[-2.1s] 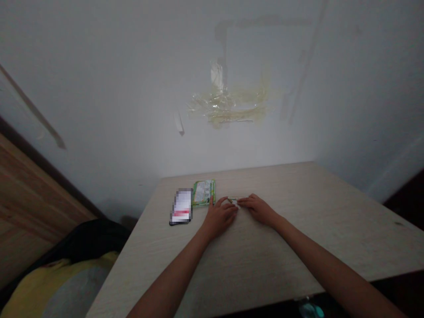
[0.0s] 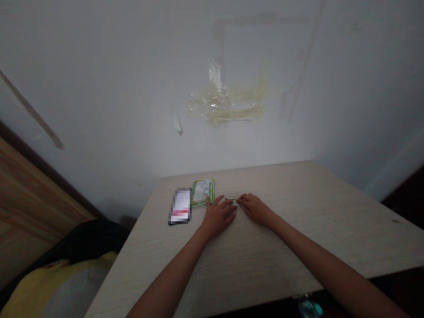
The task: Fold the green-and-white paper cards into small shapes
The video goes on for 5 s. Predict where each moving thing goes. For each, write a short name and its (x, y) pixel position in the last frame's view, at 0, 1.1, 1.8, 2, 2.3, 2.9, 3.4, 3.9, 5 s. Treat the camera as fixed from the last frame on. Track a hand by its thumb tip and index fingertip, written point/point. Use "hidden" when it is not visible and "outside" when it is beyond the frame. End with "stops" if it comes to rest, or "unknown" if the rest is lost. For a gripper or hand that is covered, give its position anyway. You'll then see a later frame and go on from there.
left hand: (234, 215)/(238, 208) (235, 216)/(240, 210) (233, 214)/(239, 208) (233, 214)/(238, 208) (231, 211)/(236, 205) (227, 208)/(231, 201) (226, 207)/(229, 200) (229, 208)/(231, 202) (235, 215)/(235, 207)

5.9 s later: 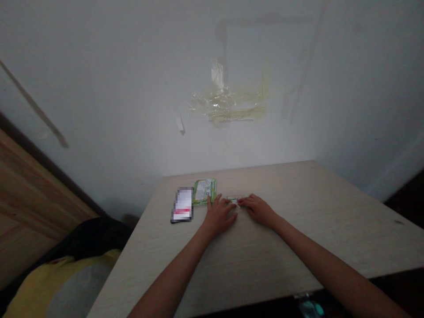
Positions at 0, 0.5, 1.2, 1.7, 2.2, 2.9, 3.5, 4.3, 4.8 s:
left hand: (236, 215)/(237, 207) (237, 219)/(240, 208) (237, 217)/(241, 209) (233, 209)/(236, 205) (230, 207)/(233, 201) (232, 207)/(233, 201) (234, 212)/(237, 207) stops

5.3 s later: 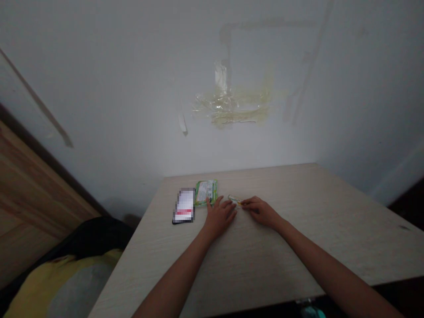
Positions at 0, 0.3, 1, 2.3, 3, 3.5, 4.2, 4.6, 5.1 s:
right hand: (251, 211)/(241, 209) (250, 209)/(241, 206) (249, 210)/(239, 208) (243, 214)/(238, 211) (243, 213)/(238, 211) (242, 211)/(237, 211) (241, 211)/(237, 212) (240, 213)/(238, 211) (239, 209)/(240, 212)

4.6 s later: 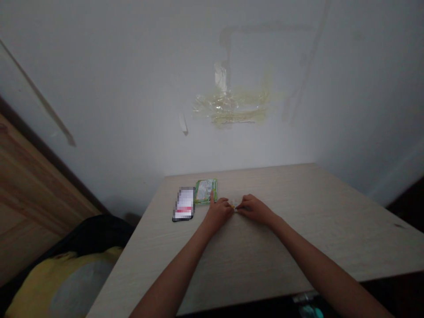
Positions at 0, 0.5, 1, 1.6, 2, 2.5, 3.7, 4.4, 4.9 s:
right hand: (239, 212)/(237, 210) (238, 208)/(239, 211) (238, 205)/(238, 207) (238, 205)/(239, 204) (240, 207)/(238, 205) (240, 207)/(236, 205) (240, 208)/(234, 203) (243, 206)/(239, 203) (243, 204)/(241, 203)

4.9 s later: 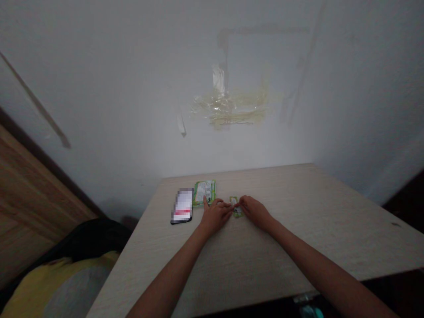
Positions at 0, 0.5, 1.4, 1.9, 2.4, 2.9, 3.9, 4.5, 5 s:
right hand: (242, 206)/(240, 205) (237, 200)/(238, 200) (239, 204)/(238, 201) (239, 206)/(237, 206) (243, 212)/(239, 210) (245, 215)/(240, 213) (243, 205)/(243, 201) (242, 210)/(239, 207) (238, 201)/(237, 199)

